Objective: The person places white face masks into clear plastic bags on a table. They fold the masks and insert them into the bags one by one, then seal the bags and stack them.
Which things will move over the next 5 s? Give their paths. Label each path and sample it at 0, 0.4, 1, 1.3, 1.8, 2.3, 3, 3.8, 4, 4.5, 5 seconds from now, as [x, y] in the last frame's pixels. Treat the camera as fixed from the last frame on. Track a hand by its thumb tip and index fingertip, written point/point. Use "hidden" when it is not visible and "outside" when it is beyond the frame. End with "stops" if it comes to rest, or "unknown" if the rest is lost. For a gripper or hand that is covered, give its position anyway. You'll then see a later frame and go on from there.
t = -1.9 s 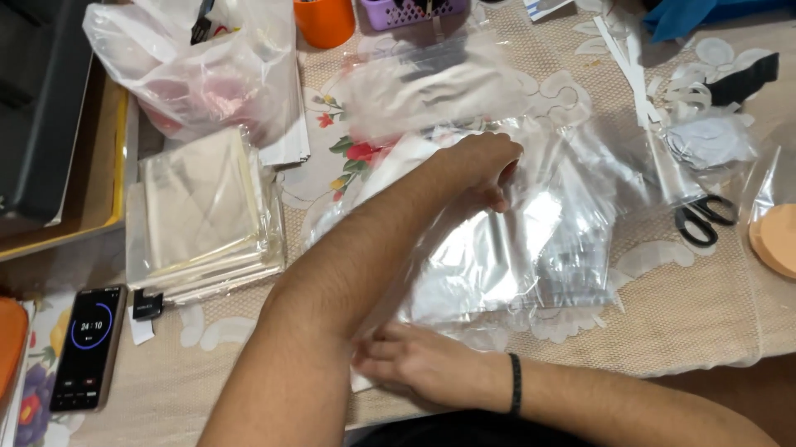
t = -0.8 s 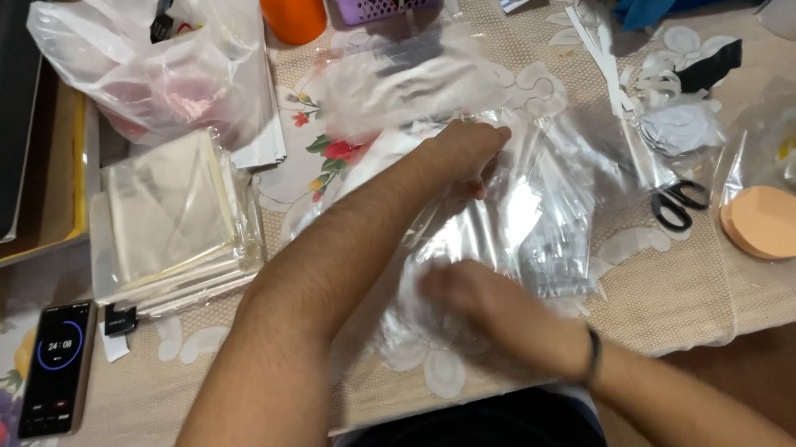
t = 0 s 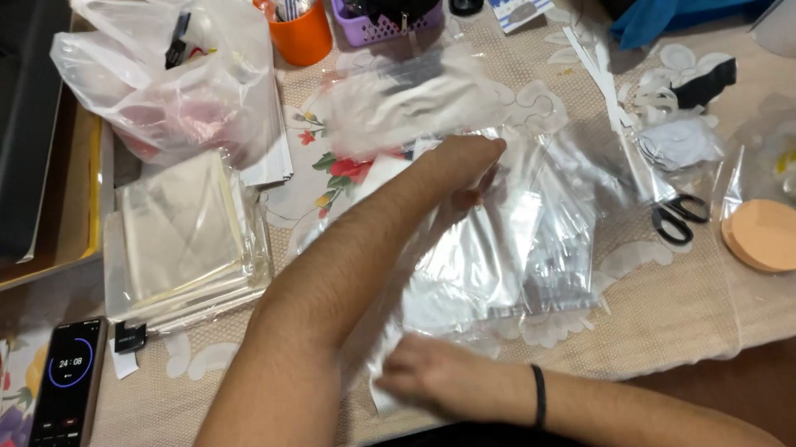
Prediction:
crumpled white wiping cloth: [387, 390] [477, 390] [565, 341] [602, 314] [633, 293] [591, 281] [364, 82] [439, 74] [492, 58] [384, 87] [385, 102]
clear plastic bag: [425, 261] [418, 273] [421, 277] [402, 251] [424, 159] [436, 107] [408, 108] stops
left hand: [500, 144]/[491, 178] [465, 180]/[467, 181] [474, 180]/[477, 178] [455, 148]/[471, 152] unknown
right hand: [388, 381]/[373, 378] [495, 384]/[463, 366] [584, 343]/[568, 316] [626, 315]/[624, 287] [656, 292]/[663, 266] [603, 268]/[594, 244] [376, 86]/[365, 79] [426, 87]/[446, 85] [493, 64]/[492, 74] [395, 123]/[379, 93] [399, 110]/[384, 96]

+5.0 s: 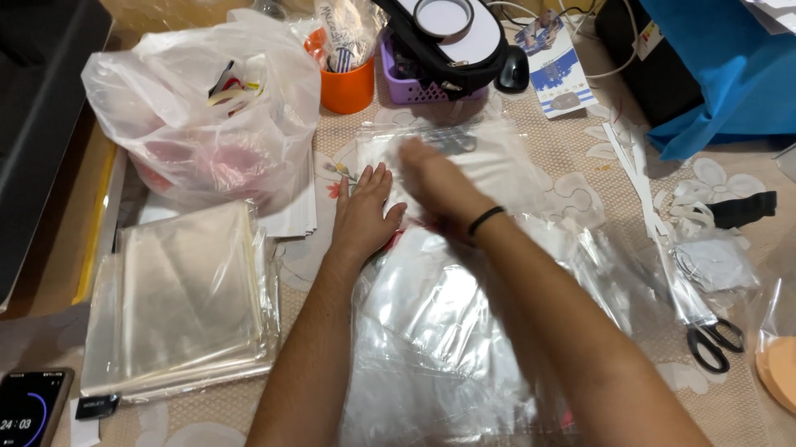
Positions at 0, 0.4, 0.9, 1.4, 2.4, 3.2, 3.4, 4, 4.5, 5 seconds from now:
crumpled white wiping cloth: [420, 157] [420, 170] [419, 187] [482, 215] [669, 301] outside [518, 351] [529, 359] [591, 361] [682, 365]
clear plastic bag: hidden hidden hidden hidden [451, 335] [451, 335] [451, 335] [441, 326] [495, 351] [527, 327]
left hand: [404, 204]/[389, 172] [403, 202]/[389, 170] [392, 200]/[388, 171] [399, 207]/[372, 153] [388, 176]/[363, 134] [464, 284]/[461, 292] [440, 305]/[442, 296] [461, 270]/[468, 239] [527, 319]/[525, 312] [412, 416]/[427, 368]
right hand: [432, 167]/[418, 150] [498, 141]/[495, 135] [430, 223]/[414, 179] [475, 173]/[477, 150] [686, 323]/[666, 280] outside [540, 381]/[521, 351] [564, 381]/[532, 357] [606, 379]/[638, 313] [670, 299]/[656, 301]

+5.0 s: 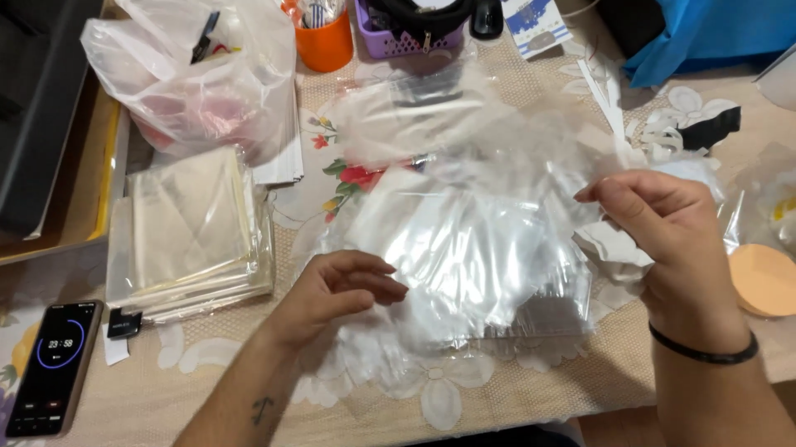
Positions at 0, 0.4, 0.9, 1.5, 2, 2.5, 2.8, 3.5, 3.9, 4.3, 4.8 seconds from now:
crumpled white wiping cloth: [612, 246] [560, 278] [556, 227] [465, 252] [431, 297] [525, 202] [389, 280] [354, 249] [444, 197] [468, 274] [457, 197]
clear plastic bag: [485, 236] [446, 264] [446, 261] [445, 261] [423, 257] [423, 257] [423, 257] [423, 257] [423, 257] [423, 257] [410, 259]
left hand: [374, 301]/[391, 270] [380, 282]/[361, 248] [389, 298]/[394, 284] [398, 312]/[407, 293] [415, 407]/[427, 342] [413, 425]/[425, 346] [412, 429]/[425, 345] [407, 438]/[425, 347] [407, 441]/[426, 345] [409, 420]/[410, 345] [393, 401]/[345, 314]
right hand: [600, 188]/[591, 193] [556, 232]/[535, 238] [567, 248]/[561, 235] [482, 289]/[460, 268] [455, 333]/[431, 307] [520, 217]/[517, 219] [411, 313]/[383, 288] [397, 274]/[350, 257] [452, 233]/[441, 203] [465, 246]/[464, 263] [448, 183]/[460, 173]

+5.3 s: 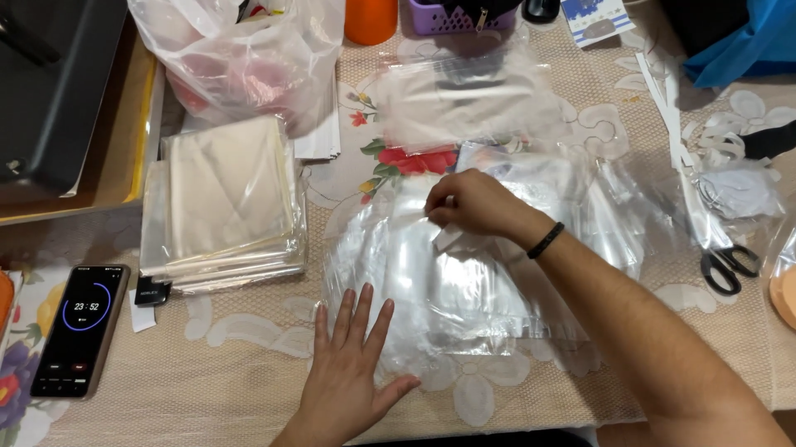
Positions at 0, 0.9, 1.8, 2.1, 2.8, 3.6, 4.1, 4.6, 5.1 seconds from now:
crumpled white wiping cloth: [450, 236] [535, 208] [429, 349] [479, 265] [521, 252] [583, 304] [614, 312] [566, 94] [551, 52]
clear plastic bag: [429, 267] [467, 263] [461, 263] [461, 263] [461, 263] [467, 267] [504, 254] [474, 103] [455, 103]
left hand: [420, 379]/[389, 300] [397, 320]/[402, 284] [407, 287]/[432, 257] [437, 326]/[442, 260] [438, 329]/[439, 263] [435, 337]/[449, 316] [453, 220]/[456, 212] [412, 106]/[412, 109] [405, 98]/[382, 77]
right hand: [434, 213]/[431, 213] [528, 197]/[527, 199] [444, 354]/[431, 346] [504, 310]/[481, 274] [531, 286]/[523, 257] [574, 315]/[568, 275] [608, 291]/[602, 276] [558, 71]/[561, 64] [554, 63]/[556, 41]

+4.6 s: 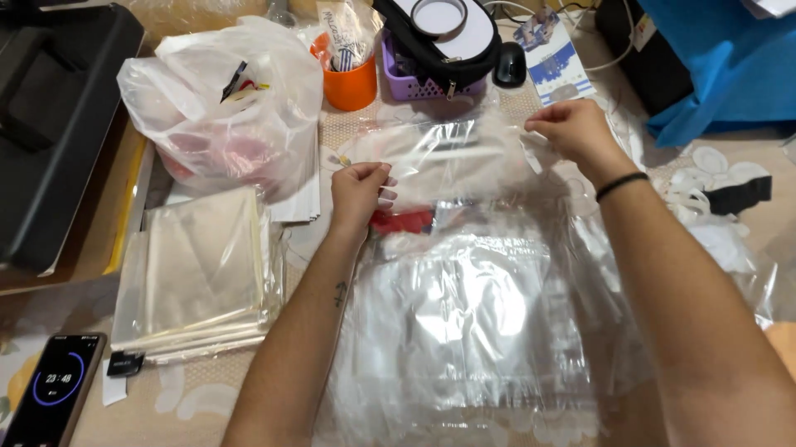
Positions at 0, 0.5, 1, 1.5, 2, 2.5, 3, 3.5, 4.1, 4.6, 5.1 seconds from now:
crumpled white wiping cloth: [535, 151] [518, 114] [449, 160] [382, 151] [516, 111] [529, 140] [398, 167] [388, 176] [416, 180] [625, 196] [712, 322]
clear plastic bag: [448, 161] [431, 162] [443, 161] stops
left hand: [387, 168]/[389, 170] [381, 159]/[360, 141] [404, 184]/[388, 157] [404, 189]/[391, 159] [404, 183]/[388, 153] [395, 184]/[390, 156] [393, 196]/[367, 140] [396, 200]/[366, 138] [402, 198]/[371, 141] [400, 197]/[369, 137] [401, 197]/[373, 126]
right hand: [526, 131]/[529, 124] [522, 124]/[522, 104] [447, 187]/[441, 181] [392, 160]/[378, 151] [520, 116]/[517, 122] [518, 169]/[512, 156] [402, 184]/[393, 174] [397, 192]/[378, 179] [439, 205]/[423, 186] [650, 212]/[626, 191] [740, 350]/[717, 325]

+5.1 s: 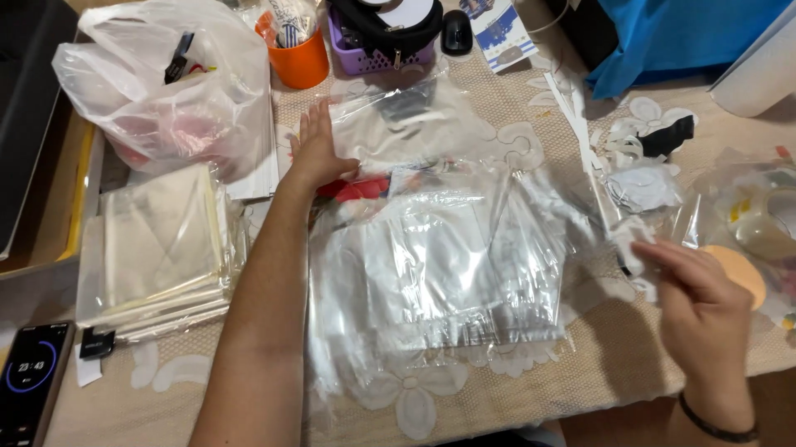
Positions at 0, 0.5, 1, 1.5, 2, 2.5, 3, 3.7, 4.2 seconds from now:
crumpled white wiping cloth: [634, 248] [490, 250] [446, 244] [404, 239] [501, 254] [316, 338] [278, 248] [415, 200] [512, 363]
left hand: [356, 167]/[322, 99] [355, 235]/[358, 192] [354, 344]/[338, 282] [349, 339]/[334, 278] [347, 341]/[331, 278] [424, 405]/[410, 328] [427, 423]/[414, 327] [422, 415]/[413, 326] [373, 353]/[382, 324]
right hand: [658, 270]/[638, 249] [498, 296]/[490, 263] [362, 301]/[348, 271] [429, 276]/[421, 230] [529, 300]/[487, 259] [387, 344]/[342, 341] [349, 256]/[309, 247] [467, 229]/[440, 198] [495, 331]/[476, 294]

